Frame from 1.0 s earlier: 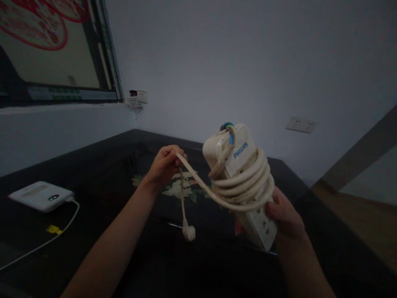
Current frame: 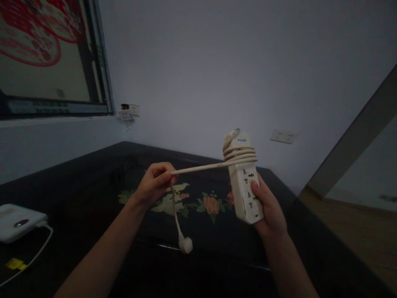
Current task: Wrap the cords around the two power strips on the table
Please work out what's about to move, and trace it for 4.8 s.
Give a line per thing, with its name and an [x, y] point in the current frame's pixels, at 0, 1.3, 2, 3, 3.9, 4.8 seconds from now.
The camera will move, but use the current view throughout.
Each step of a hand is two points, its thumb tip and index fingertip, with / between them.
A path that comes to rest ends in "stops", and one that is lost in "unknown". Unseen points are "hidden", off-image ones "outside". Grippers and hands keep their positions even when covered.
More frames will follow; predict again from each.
white Philips power strip with cord: [244, 176] [207, 274] [202, 222] [227, 184] [234, 188] [229, 188]
right hand: [248, 181]/[242, 169] [245, 289]/[211, 238] [217, 233]/[219, 230] [233, 190]/[232, 188] [243, 197]/[232, 193] [240, 191]/[225, 193]

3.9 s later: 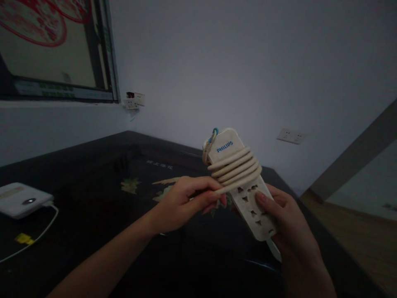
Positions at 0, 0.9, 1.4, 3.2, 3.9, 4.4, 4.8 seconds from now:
white Philips power strip with cord: [242, 184] [236, 183] [238, 184] [197, 283] [205, 207] [218, 178] [227, 181]
left hand: [221, 196]/[224, 208] [218, 185]/[210, 202] [208, 179]/[202, 198] unknown
right hand: [251, 194]/[238, 189] [248, 187]/[230, 188] [253, 184]/[230, 189] [235, 285]/[210, 269] [210, 215]/[214, 210] [222, 189]/[224, 189] [236, 184]/[231, 183]

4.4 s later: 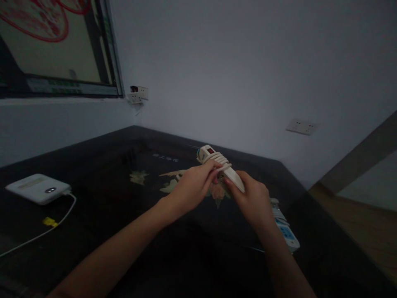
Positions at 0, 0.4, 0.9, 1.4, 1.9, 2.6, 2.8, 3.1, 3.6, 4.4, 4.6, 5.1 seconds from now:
white Philips power strip with cord: [222, 168] [232, 171] [226, 171] [216, 172] [223, 170] [229, 167] [224, 168] [224, 168] [225, 168] [217, 175] [216, 175] [214, 178]
left hand: [218, 173]/[223, 170] [225, 178]/[222, 185] [217, 170]/[212, 174] [211, 163]/[207, 167] [211, 166]/[209, 162] [209, 164]/[213, 155] [209, 166]/[209, 159] [209, 171]/[212, 164] [210, 168]/[212, 163] [206, 163]/[207, 159] [206, 167]/[208, 161] [201, 170]/[202, 169]
right hand: [227, 179]/[228, 179] [241, 173]/[236, 173] [233, 172]/[227, 174] [225, 174]/[221, 176] [231, 171]/[225, 175] [233, 168]/[227, 170] [227, 170]/[224, 172] [227, 170]/[225, 173] [228, 170]/[224, 172] [220, 176]/[213, 172] [219, 177]/[213, 174] [214, 179]/[215, 179]

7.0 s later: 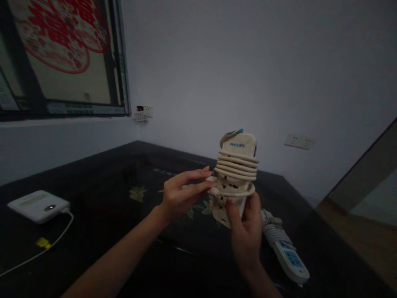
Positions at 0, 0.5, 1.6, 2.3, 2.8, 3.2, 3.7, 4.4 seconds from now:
white Philips power strip with cord: [236, 178] [236, 178] [227, 180] [224, 182] [222, 183] [222, 185] [217, 187] [233, 266]
left hand: [207, 189]/[215, 184] [207, 193]/[217, 188] [209, 185]/[211, 176] [206, 186]/[209, 178] [205, 188]/[209, 180] [206, 192]/[209, 183] [206, 186]/[209, 179] outside/[234, 237]
right hand: [229, 198]/[236, 185] [231, 197]/[239, 180] [224, 195]/[231, 183] [221, 193]/[228, 185] [221, 192]/[227, 186] [221, 193]/[225, 187] [216, 193]/[220, 190] [238, 287]/[236, 271]

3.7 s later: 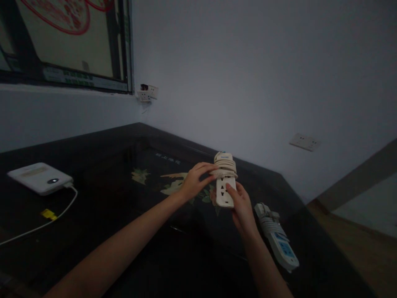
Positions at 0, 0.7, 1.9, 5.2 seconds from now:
white Philips power strip with cord: [226, 179] [243, 255] outside outside
left hand: [215, 177]/[218, 170] [241, 286]/[244, 228] outside outside
right hand: [226, 184]/[228, 182] [246, 273]/[242, 258] outside outside

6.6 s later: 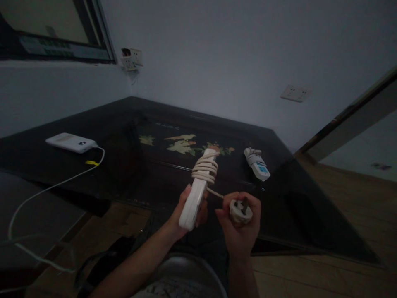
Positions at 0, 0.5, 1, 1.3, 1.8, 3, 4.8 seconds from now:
white Philips power strip with cord: [200, 185] [211, 194] [207, 191] [205, 189] [208, 195] [207, 196] [215, 203]
left hand: [190, 185]/[207, 199] [212, 201]/[215, 191] [209, 202]/[205, 186] [208, 201]/[201, 185] [211, 205]/[207, 188] [207, 207]/[206, 185] [213, 223]/[217, 211]
right hand: [220, 208]/[236, 199] [218, 211]/[224, 192] [213, 209]/[216, 190] [213, 205]/[217, 186] [220, 207]/[226, 189] [216, 211]/[219, 192] [233, 182]/[232, 176]

